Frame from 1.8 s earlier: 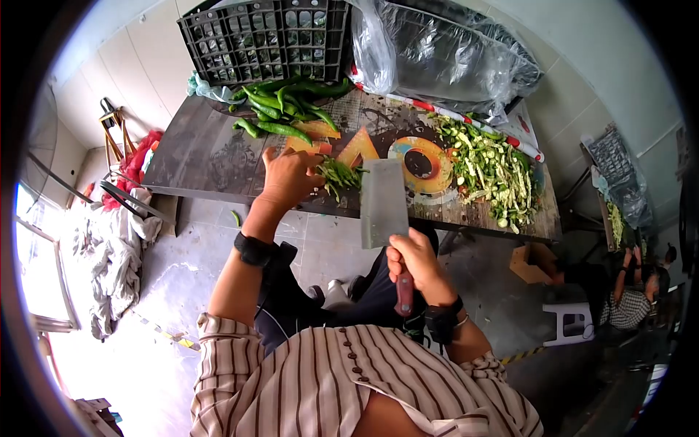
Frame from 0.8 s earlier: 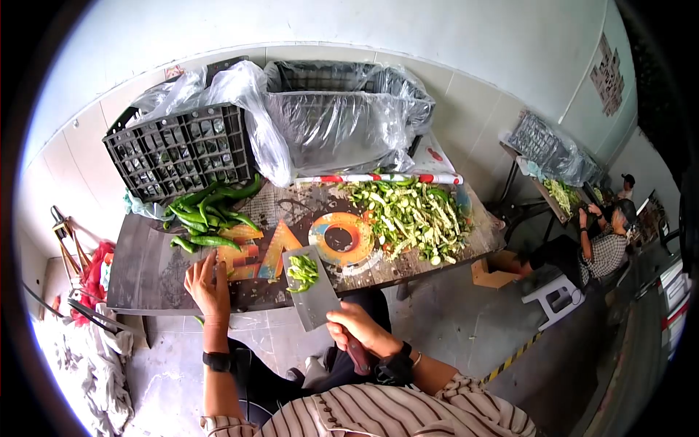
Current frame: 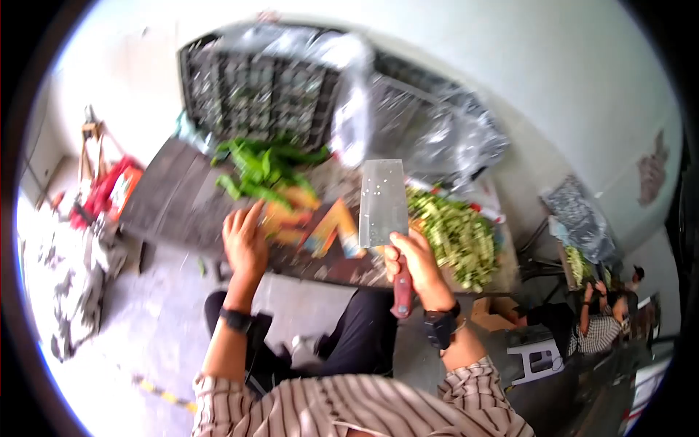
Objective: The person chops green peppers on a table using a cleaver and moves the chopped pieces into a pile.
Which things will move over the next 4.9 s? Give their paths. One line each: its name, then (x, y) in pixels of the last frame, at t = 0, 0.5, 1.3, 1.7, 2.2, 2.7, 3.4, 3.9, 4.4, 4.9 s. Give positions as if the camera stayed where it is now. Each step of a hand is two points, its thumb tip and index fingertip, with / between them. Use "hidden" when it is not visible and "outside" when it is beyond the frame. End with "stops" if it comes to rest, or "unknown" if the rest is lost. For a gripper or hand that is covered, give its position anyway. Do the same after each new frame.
cleaver with red-brown handle: (386, 219) (299, 259) (440, 256) (365, 242) (442, 245) (383, 225) (461, 298) (475, 320) (480, 334) (475, 335)
left hand: (256, 226)/(260, 201) (248, 222)/(258, 198) (255, 220)/(265, 202) (256, 219)/(264, 205) (260, 220)/(268, 208) (262, 220)/(268, 208) (269, 221)/(274, 210) (408, 237)/(416, 233) (419, 228)/(433, 232) (421, 225)/(433, 222)
right hand: (392, 232)/(390, 236) (310, 276)/(313, 279) (441, 269)/(439, 271) (375, 251)/(376, 260) (445, 255)/(443, 256) (387, 232)/(387, 238) (462, 314)/(460, 317) (474, 338)/(471, 337) (477, 351)/(475, 347) (472, 349)/(470, 347)

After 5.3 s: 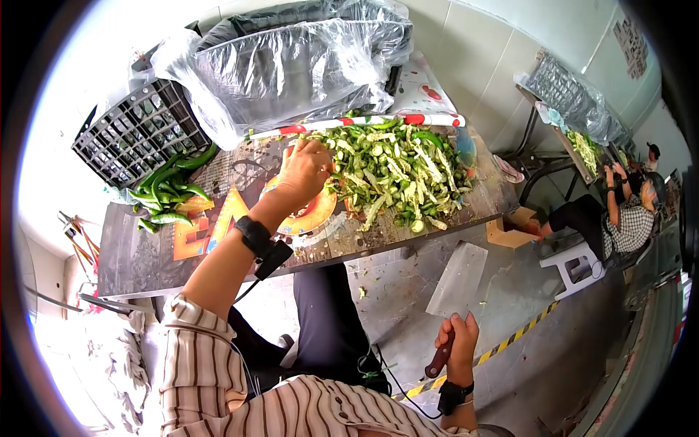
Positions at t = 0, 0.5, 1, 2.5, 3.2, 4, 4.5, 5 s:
cleaver with red-brown handle: (455, 292) (451, 292) (449, 296) (442, 297) (441, 301) stops
left hand: (325, 171)/(328, 171) (344, 192)/(348, 185) (337, 181)/(337, 180) (345, 176)/(345, 172) (348, 194)/(347, 192) (353, 192)/(355, 191) (350, 187)/(347, 186) (312, 189)/(310, 191)
right hand: (454, 313)/(452, 311) (450, 313)/(447, 310) (447, 312)/(445, 311) (440, 314)/(440, 315) (440, 316)/(441, 321) stops

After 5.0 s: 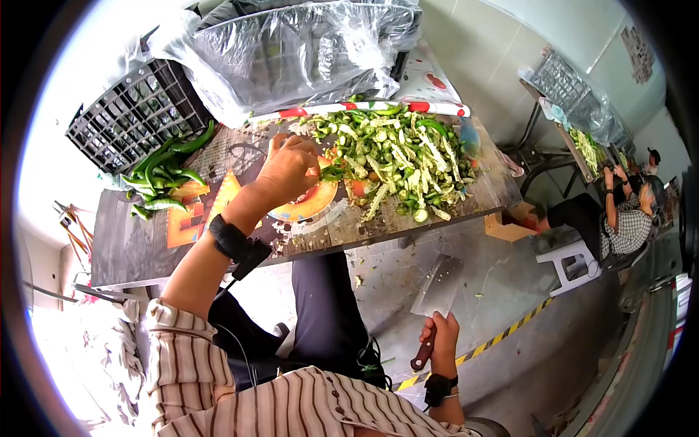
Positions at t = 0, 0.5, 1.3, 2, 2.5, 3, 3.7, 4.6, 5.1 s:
cleaver with red-brown handle: (437, 295) (454, 277) (348, 208) (302, 184) (300, 188) (298, 189) (287, 169) (311, 171) (402, 204)
left hand: (312, 174)/(311, 177) (294, 211)/(301, 198) (294, 213)/(295, 207) (293, 216)/(296, 206) (294, 218)/(299, 206) (293, 217)/(299, 206) (295, 214)/(299, 206) (295, 213)/(300, 202) (308, 192)/(309, 189)
right hand: (435, 309)/(436, 314) (451, 300)/(448, 299) (368, 242)/(375, 243) (329, 209)/(341, 205) (324, 210)/(337, 207) (321, 205)/(332, 206) (298, 185)/(303, 186) (328, 193)/(334, 195) (406, 231)/(410, 239)

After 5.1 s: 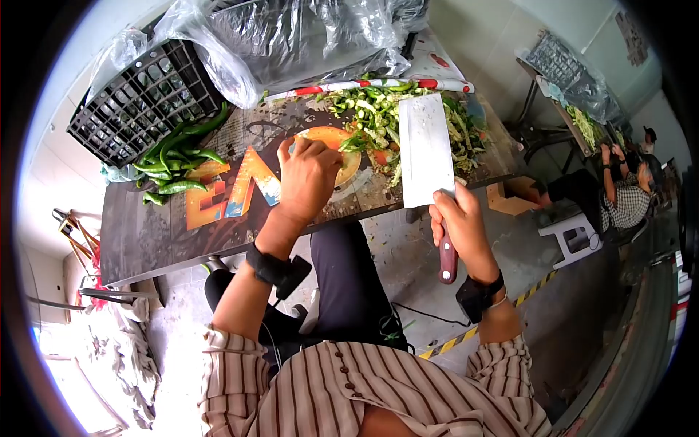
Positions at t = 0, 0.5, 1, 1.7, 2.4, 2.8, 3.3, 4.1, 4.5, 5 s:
cleaver with red-brown handle: (429, 167) (440, 186) (402, 208) (372, 199) (357, 199) (378, 198) (331, 104) (390, 166) (286, 181) (347, 150)
small bunch of chopped pepper bits: (353, 143) (358, 141) (331, 157) (329, 158) (339, 155) (355, 151) outside hidden hidden hidden
left hand: (336, 161)/(337, 159) (349, 148)/(351, 138) (317, 161)/(323, 138) (311, 163)/(321, 144) (308, 164)/(308, 145) (230, 202)/(224, 189) (216, 200)/(214, 186) (217, 205)/(215, 190) stops
right hand: (435, 191)/(437, 199) (446, 216)/(446, 224) (413, 232)/(416, 241) (379, 211)/(377, 217) (369, 213)/(363, 216) (393, 211)/(393, 218) (348, 114)/(357, 131) (396, 180)/(402, 182) (296, 193)/(305, 196) (353, 160)/(357, 166)

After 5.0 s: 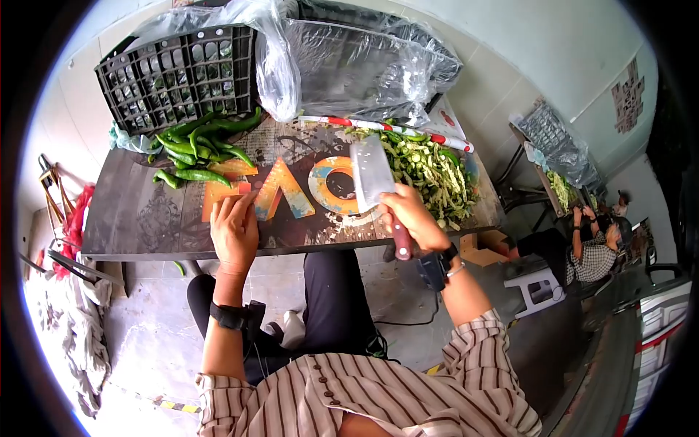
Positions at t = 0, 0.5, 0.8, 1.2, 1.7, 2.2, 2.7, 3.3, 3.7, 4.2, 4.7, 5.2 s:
cleaver with red-brown handle: (376, 184) (390, 206) (375, 218) (384, 222) (386, 225) (386, 225) (373, 207) (334, 191) (330, 190) (363, 178) (340, 179) (339, 185)
long green pepper: hidden hidden hidden hidden hidden (188, 174) (305, 215) (306, 216) (306, 216) (303, 219) (301, 211) (299, 212)
left hand: (248, 204)/(252, 190) (251, 203)/(252, 193) (251, 206)/(252, 192) (207, 163)/(207, 137) (180, 155)/(183, 139) (184, 179)/(183, 171) (302, 220)/(300, 210) stops
right hand: (380, 193)/(381, 198) (398, 223)/(400, 227) (385, 234)/(389, 240) (391, 238)/(393, 243) (392, 243)/(393, 247) (392, 244)/(393, 246) (382, 234)/(382, 234) (342, 219)/(346, 215) (340, 213)/(345, 210) (365, 189)/(366, 190) (353, 212)/(357, 215) (355, 223)/(357, 221)

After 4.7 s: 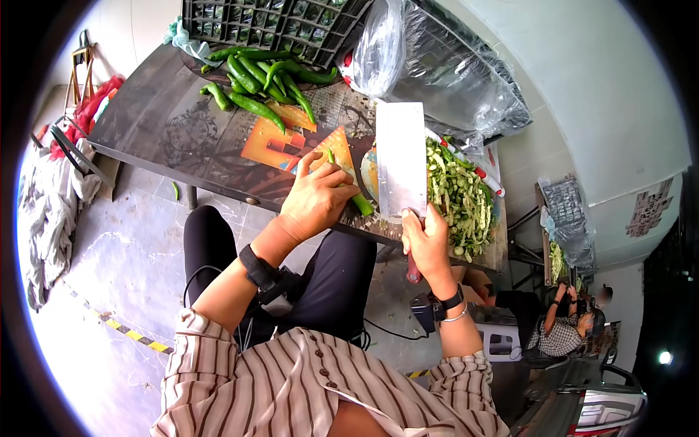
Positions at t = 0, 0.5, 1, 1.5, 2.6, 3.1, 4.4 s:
cleaver with red-brown handle: (403, 175) (395, 179) (382, 178) (369, 176) (349, 157) (345, 156) (337, 157)
right hand: (402, 210)/(404, 215) (396, 221)/(397, 219) (391, 218)/(393, 217) (384, 217)/(393, 217) (375, 194)/(383, 196) (373, 187)/(380, 187) (369, 185)/(369, 188)

